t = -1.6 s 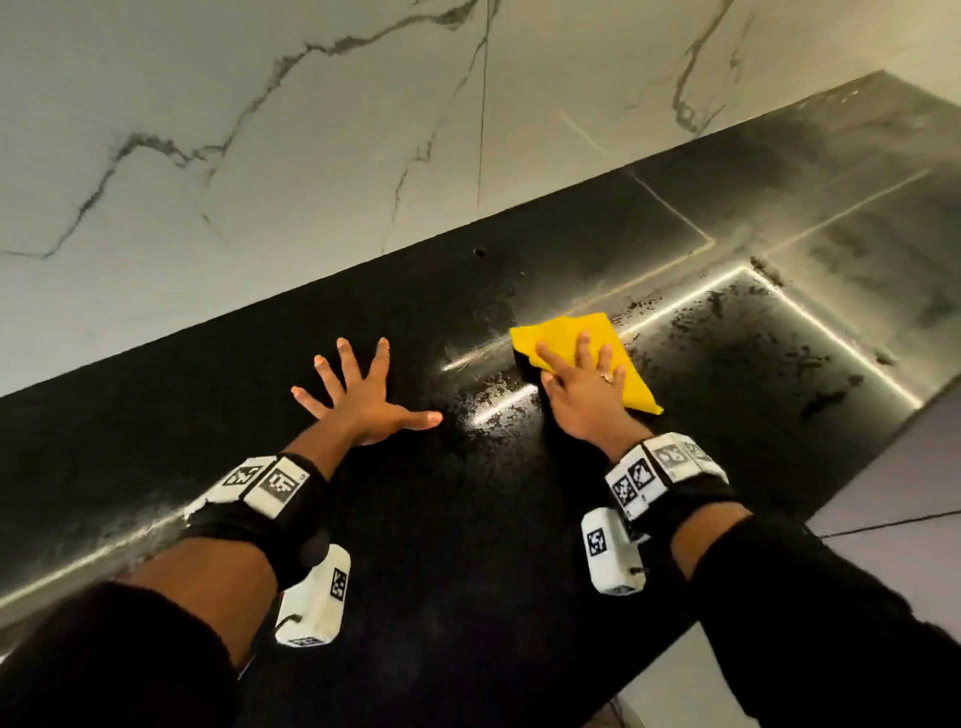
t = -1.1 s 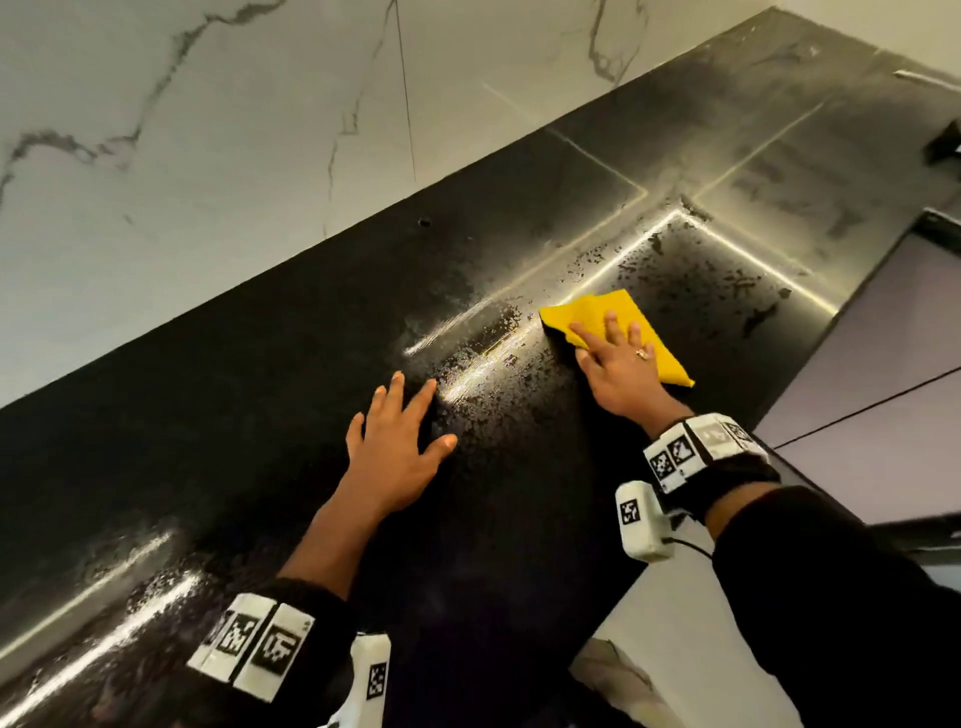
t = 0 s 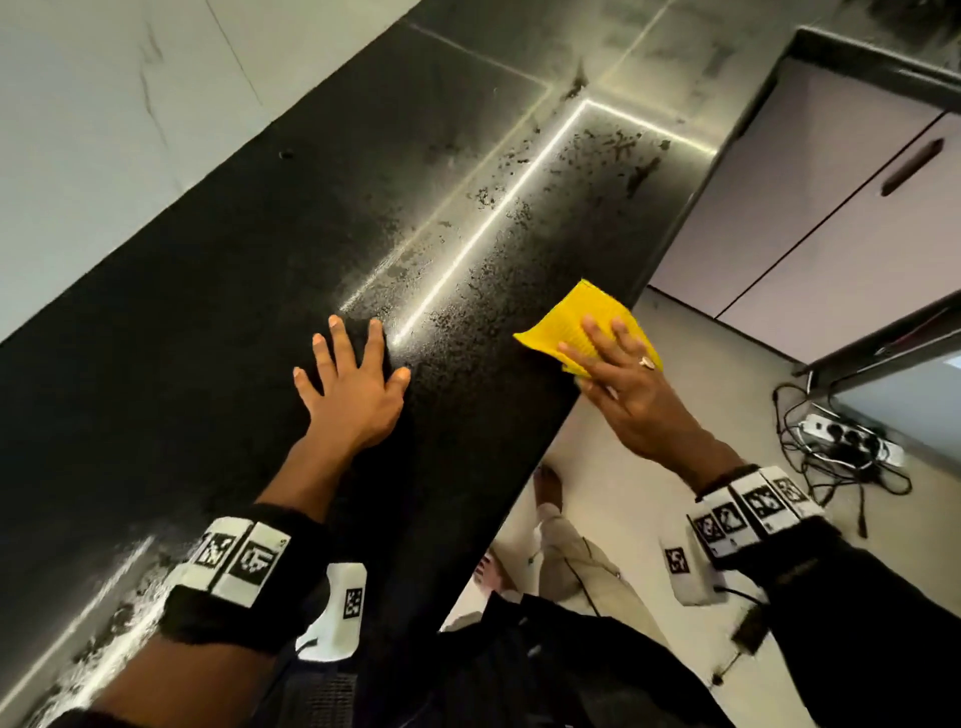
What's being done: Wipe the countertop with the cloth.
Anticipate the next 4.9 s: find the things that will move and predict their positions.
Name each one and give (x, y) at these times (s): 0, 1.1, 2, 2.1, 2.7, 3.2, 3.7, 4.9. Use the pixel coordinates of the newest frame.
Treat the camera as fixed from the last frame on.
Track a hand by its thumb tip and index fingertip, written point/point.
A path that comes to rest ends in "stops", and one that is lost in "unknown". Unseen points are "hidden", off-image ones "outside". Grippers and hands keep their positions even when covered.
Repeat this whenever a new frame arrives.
yellow cloth: (587, 330) (387, 161) (289, 147) (353, 76) (361, 117) (369, 189) (405, 229) (497, 319)
left hand: (401, 367)/(373, 322) (338, 215)/(283, 173) (323, 215)/(208, 168) (323, 212)/(205, 166) (366, 256)/(266, 193) (364, 258)/(266, 199) (370, 285)/(306, 203) (475, 437)/(418, 314)
right hand: (576, 386)/(559, 351) (399, 103)/(391, 117) (294, 184)/(269, 185) (327, 105)/(315, 98) (364, 140)/(347, 145) (383, 225)/(350, 213) (408, 276)/(374, 275) (489, 385)/(458, 360)

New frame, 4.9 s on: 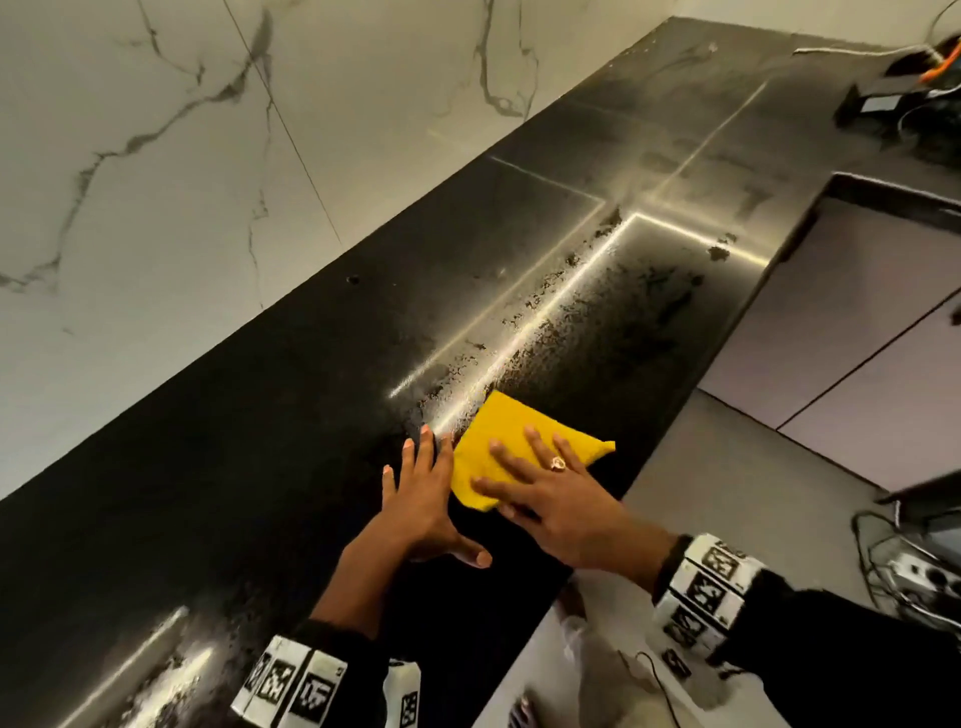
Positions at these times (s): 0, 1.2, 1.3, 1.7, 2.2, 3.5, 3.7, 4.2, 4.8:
yellow cloth: (518, 447) (644, 321) (645, 327) (632, 442) (592, 510) (572, 315) (591, 265) (496, 230) (429, 226)
left hand: (486, 569)/(445, 434) (571, 502)/(536, 403) (578, 493)/(540, 399) (562, 490)/(545, 402) (523, 516)/(511, 436) (529, 351)/(496, 285) (521, 319)/(462, 269) (483, 279)/(400, 243) (445, 222)/(376, 245)
right hand: (504, 516)/(477, 484) (607, 344)/(600, 324) (606, 349)/(600, 330) (609, 483)/(619, 442) (566, 532)/(574, 497) (558, 351)/(534, 329) (575, 299)/(552, 280) (489, 254)/(467, 242) (423, 253)/(400, 247)

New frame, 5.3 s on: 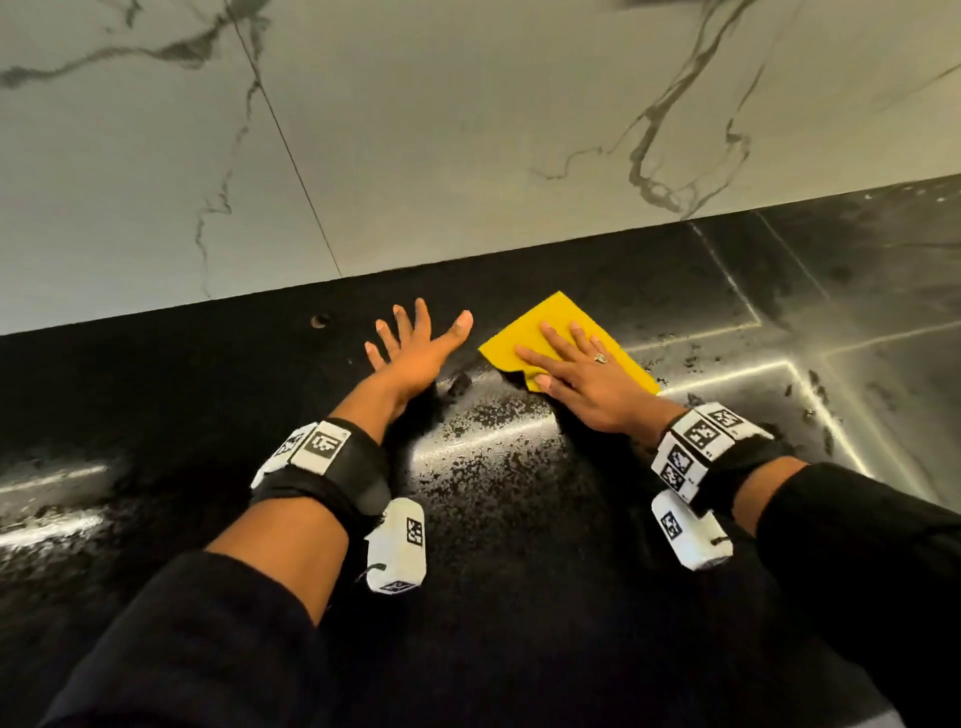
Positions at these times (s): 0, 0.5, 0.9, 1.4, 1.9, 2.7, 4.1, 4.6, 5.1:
yellow cloth: (560, 345) (495, 290) (577, 273) (630, 268) (614, 272) (716, 300) (624, 449) (825, 472) (777, 489)
left hand: (474, 316)/(424, 303) (509, 392)/(438, 309) (515, 391)/(446, 306) (513, 390)/(443, 307) (633, 344)/(548, 271) (642, 361)/(555, 279) (621, 342)/(561, 284) (710, 441)/(675, 381) (709, 465)/(675, 377)
right hand: (538, 381)/(519, 348) (484, 315)/(467, 290) (534, 297)/(528, 270) (594, 281)/(589, 258) (606, 289)/(588, 266) (695, 318)/(698, 286) (620, 492)/(601, 443) (788, 495)/(791, 452) (775, 528)/(759, 474)

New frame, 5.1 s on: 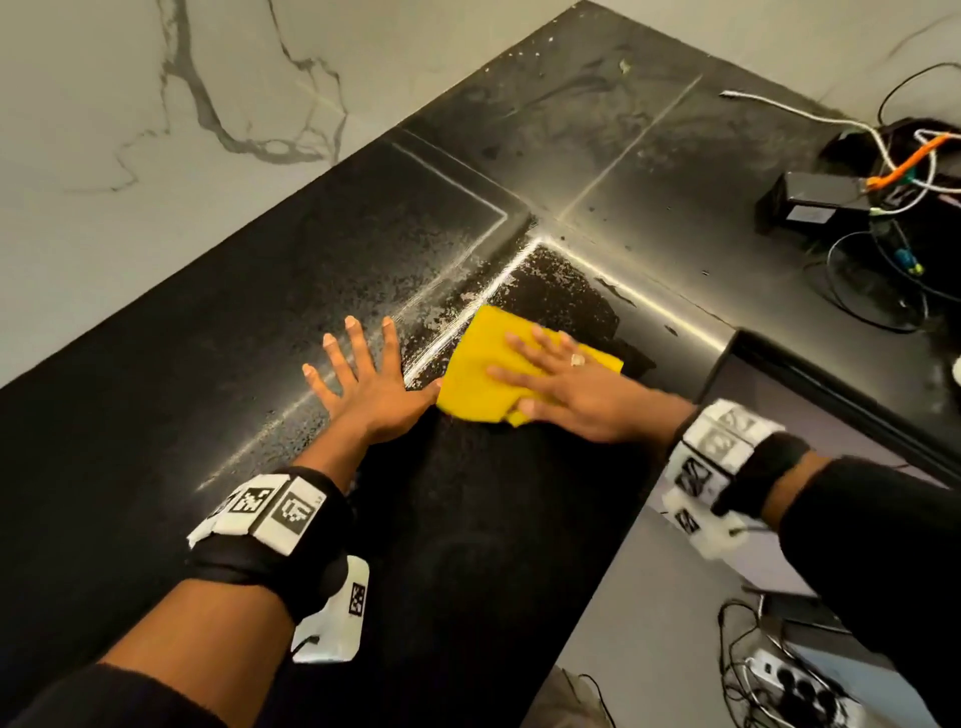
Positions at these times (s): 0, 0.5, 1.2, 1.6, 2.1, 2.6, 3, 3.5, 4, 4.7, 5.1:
yellow cloth: (512, 368) (522, 247) (611, 297) (631, 300) (640, 429) (638, 411) (668, 401) (746, 389) (675, 435) outside outside
left hand: (453, 382)/(390, 320) (453, 380)/(391, 318) (542, 444)/(490, 400) (541, 445)/(491, 399) (529, 482)/(468, 457) (549, 585)/(476, 552) (646, 525)/(577, 464) (697, 511)/(630, 431) (604, 724)/(527, 674) outside outside
right hand: (523, 401)/(497, 363) (519, 272)/(505, 244) (605, 332)/(583, 297) (634, 330)/(607, 300) (648, 470)/(618, 430) (647, 451)/(615, 418) (715, 416)/(702, 396) (774, 378)/(744, 371) (635, 488)/(647, 442) outside outside

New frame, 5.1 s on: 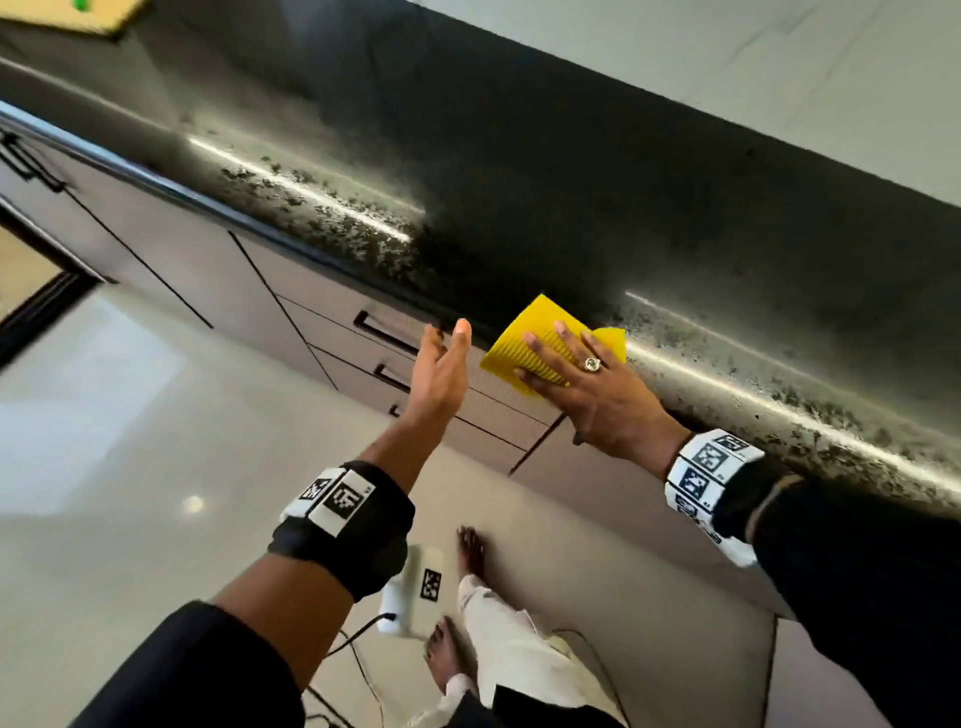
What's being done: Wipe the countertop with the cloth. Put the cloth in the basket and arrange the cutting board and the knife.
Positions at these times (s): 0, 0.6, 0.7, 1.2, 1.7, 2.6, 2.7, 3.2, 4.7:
yellow cloth: (547, 345) (234, 204) (169, 173) outside outside outside outside outside outside
green-handled knife: (81, 5) (81, 5) (81, 5) (81, 5) (81, 5) (81, 5) (81, 5) (81, 5) outside
left hand: (468, 325)/(451, 335) (148, 198)/(203, 233) (106, 179)/(167, 217) outside outside outside outside outside outside
right hand: (573, 405)/(526, 368) (228, 160)/(212, 171) (172, 125)/(157, 151) outside outside outside outside outside outside

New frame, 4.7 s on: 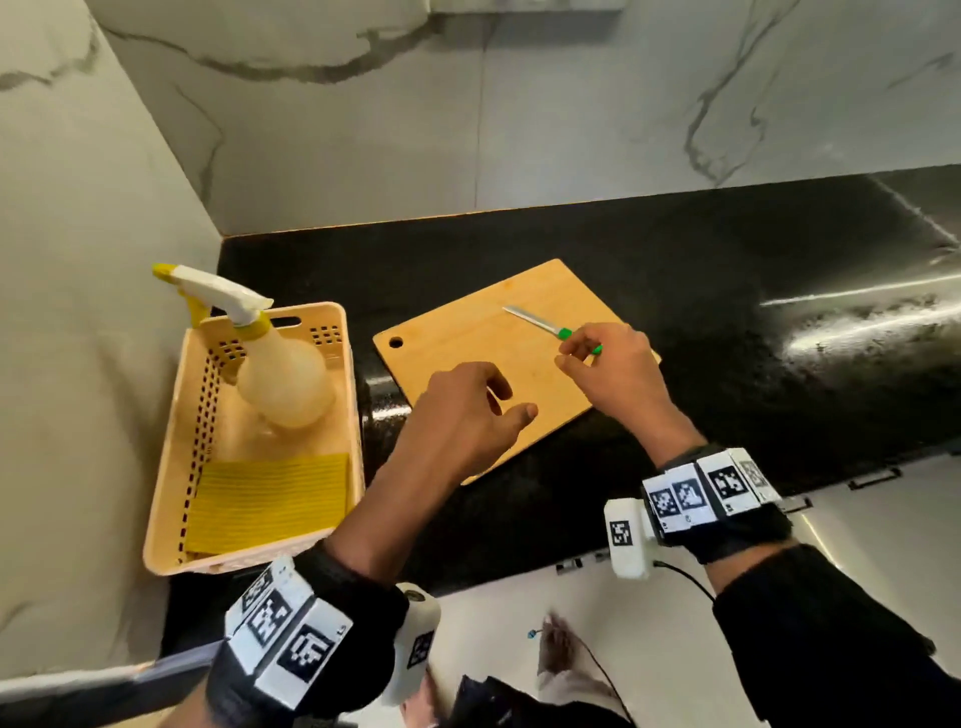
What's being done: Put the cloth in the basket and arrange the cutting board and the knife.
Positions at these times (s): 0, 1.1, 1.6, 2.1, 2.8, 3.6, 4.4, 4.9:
wooden cutting board: (510, 357) (506, 365) (506, 365) (576, 366) outside (957, 319) outside (960, 324)
green-handled knife: (556, 330) (554, 339) (587, 327) (688, 313) outside outside outside outside
left hand: (539, 399)/(510, 389) (474, 384)/(426, 388) (492, 382)/(447, 382) (504, 357)/(482, 359) outside/(943, 360) outside/(924, 310) outside/(957, 332) outside/(949, 354)
right hand: (560, 354)/(564, 349) (617, 339)/(609, 326) (621, 333)/(624, 337) (711, 319)/(695, 342) outside outside outside outside

